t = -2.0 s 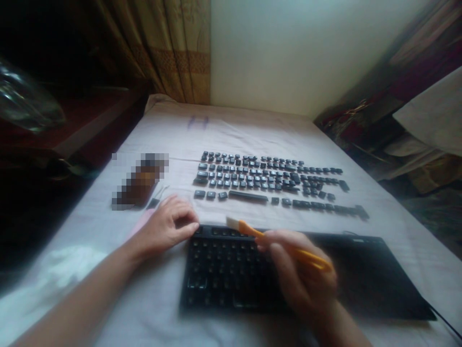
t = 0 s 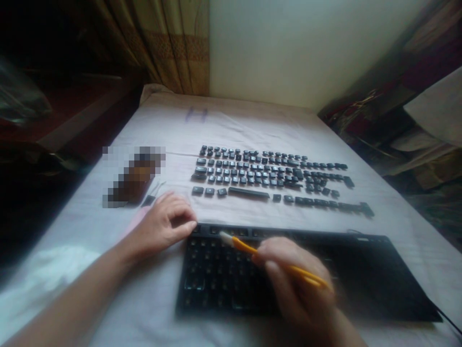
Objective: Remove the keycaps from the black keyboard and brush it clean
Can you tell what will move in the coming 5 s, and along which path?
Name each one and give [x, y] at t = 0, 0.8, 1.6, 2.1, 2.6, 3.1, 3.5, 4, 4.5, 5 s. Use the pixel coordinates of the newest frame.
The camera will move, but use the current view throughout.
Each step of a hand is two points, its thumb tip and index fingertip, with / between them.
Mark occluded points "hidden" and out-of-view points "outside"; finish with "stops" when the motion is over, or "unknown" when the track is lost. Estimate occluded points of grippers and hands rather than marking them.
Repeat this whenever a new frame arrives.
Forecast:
orange-handled cleaning brush: [273, 259] [263, 258] [259, 269] [245, 284] [246, 275] [254, 282] [254, 266] [288, 245] [278, 249] [288, 251]
right hand: [272, 261]/[259, 262] [266, 260]/[254, 262] [258, 272]/[244, 276] [247, 285]/[234, 289] [245, 284]/[232, 288] [255, 278]/[242, 284] [259, 271]/[247, 280] [283, 246]/[274, 242] [278, 248]/[266, 250] [285, 251]/[274, 251]

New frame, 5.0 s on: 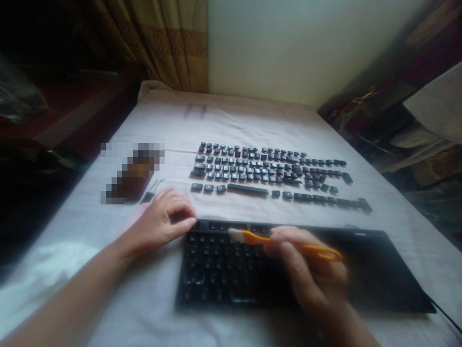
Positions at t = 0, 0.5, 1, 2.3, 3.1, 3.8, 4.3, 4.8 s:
orange-handled cleaning brush: [285, 245] [273, 246] [293, 238] [294, 241] [284, 241] [286, 243] [289, 242] [289, 230]
left hand: [195, 221]/[190, 222] [195, 221]/[193, 222] [192, 220]/[191, 222] [186, 223]/[185, 224] stops
right hand: [282, 246]/[271, 245] [275, 246]/[264, 247] [288, 238]/[279, 233] [288, 241]/[278, 237] [281, 240]/[272, 240] [282, 242]/[272, 243] [287, 241]/[276, 245] [284, 235]/[277, 229]

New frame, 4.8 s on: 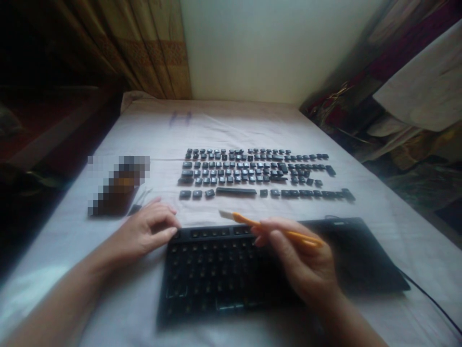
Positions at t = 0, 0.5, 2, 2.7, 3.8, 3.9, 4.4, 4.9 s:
orange-handled cleaning brush: [272, 229] [283, 235] [269, 248] [276, 242] [282, 238] [279, 239] stops
right hand: [268, 234]/[260, 229] [280, 235]/[274, 234] [270, 248]/[261, 253] [272, 242]/[265, 245] [278, 237]/[270, 241] [276, 238]/[269, 241] [274, 239]/[267, 242] [274, 239]/[266, 244]

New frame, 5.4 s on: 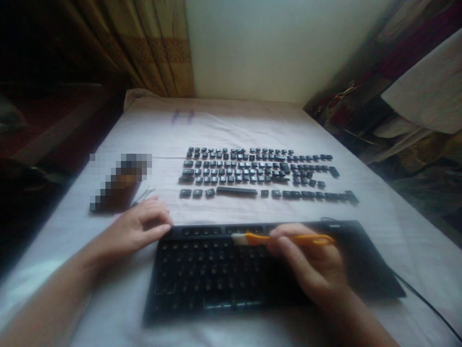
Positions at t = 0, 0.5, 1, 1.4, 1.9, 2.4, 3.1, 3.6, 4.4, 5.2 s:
orange-handled cleaning brush: [283, 239] [283, 240] [281, 241] [274, 244] [278, 244] [307, 234] [293, 239] [298, 238] [325, 225] [319, 227]
black keyboard without keycaps: [269, 265] [269, 265] [269, 265] [269, 265] [269, 265] [269, 265] [269, 265] [269, 265] [269, 264] [254, 263]
left hand: [170, 228]/[167, 230] [169, 228]/[166, 230] [168, 228]/[166, 230] [169, 228]/[166, 230] [169, 227]/[166, 230] [167, 227]/[166, 229] [167, 227]/[165, 229] [168, 226]/[166, 229] [192, 299]/[211, 227] [172, 299]/[212, 233]
right hand: [279, 239]/[271, 242] [279, 240]/[271, 243] [277, 242]/[269, 247] [273, 245]/[264, 248] [274, 243]/[265, 248] [290, 231]/[288, 234] [277, 235]/[279, 246] [279, 237]/[280, 245] [301, 219]/[303, 231] [300, 221]/[299, 233]

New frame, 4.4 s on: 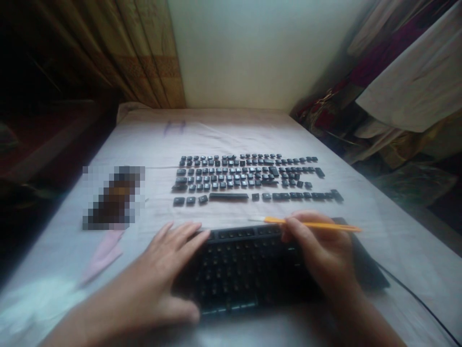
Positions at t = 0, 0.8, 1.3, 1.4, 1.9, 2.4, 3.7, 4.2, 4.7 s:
orange-handled cleaning brush: [306, 224] [301, 227] [282, 236] [281, 237] [280, 232] [259, 232] [242, 241] stops
black keyboard without keycaps: [259, 265] [246, 266] [229, 258] [227, 251] stops
left hand: [188, 308]/[204, 234] [168, 311]/[205, 240] [140, 298]/[182, 232] [138, 297]/[180, 230] [145, 289]/[181, 225] [190, 222]/[191, 211] [180, 218]/[177, 223] [180, 217]/[178, 222] [161, 212]/[152, 226]
right hand: [285, 219]/[288, 231] [284, 222]/[285, 233] [269, 236]/[263, 234] [268, 238]/[262, 237] [270, 232]/[262, 227] [251, 231]/[244, 228] [240, 243]/[227, 239] [240, 244]/[228, 244] [243, 243]/[230, 242]

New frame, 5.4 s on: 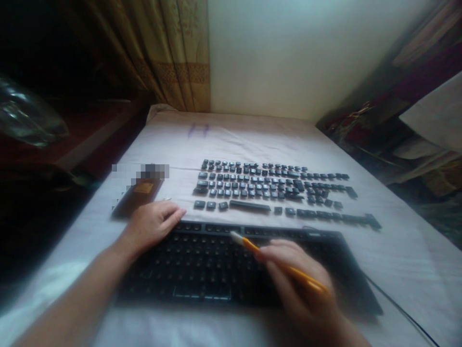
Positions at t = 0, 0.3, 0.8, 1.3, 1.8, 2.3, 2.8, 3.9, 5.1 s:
orange-handled cleaning brush: [278, 262] [270, 261] [270, 260] [298, 255] [283, 260] [286, 258] [291, 257] [291, 259] [301, 254]
left hand: [184, 211]/[174, 224] [183, 211]/[174, 223] [184, 211]/[175, 223] [194, 253]/[197, 222] [197, 289]/[212, 239] [209, 293]/[201, 300] [212, 284]/[199, 292] [212, 284]/[204, 292] [213, 284]/[203, 293]
right hand: [274, 261]/[261, 258] [269, 260]/[254, 257] [269, 261]/[255, 257] [288, 252]/[278, 249] [277, 257]/[267, 255] [280, 255]/[269, 254] [284, 255]/[273, 254] [285, 258]/[272, 256] [295, 252]/[283, 247]

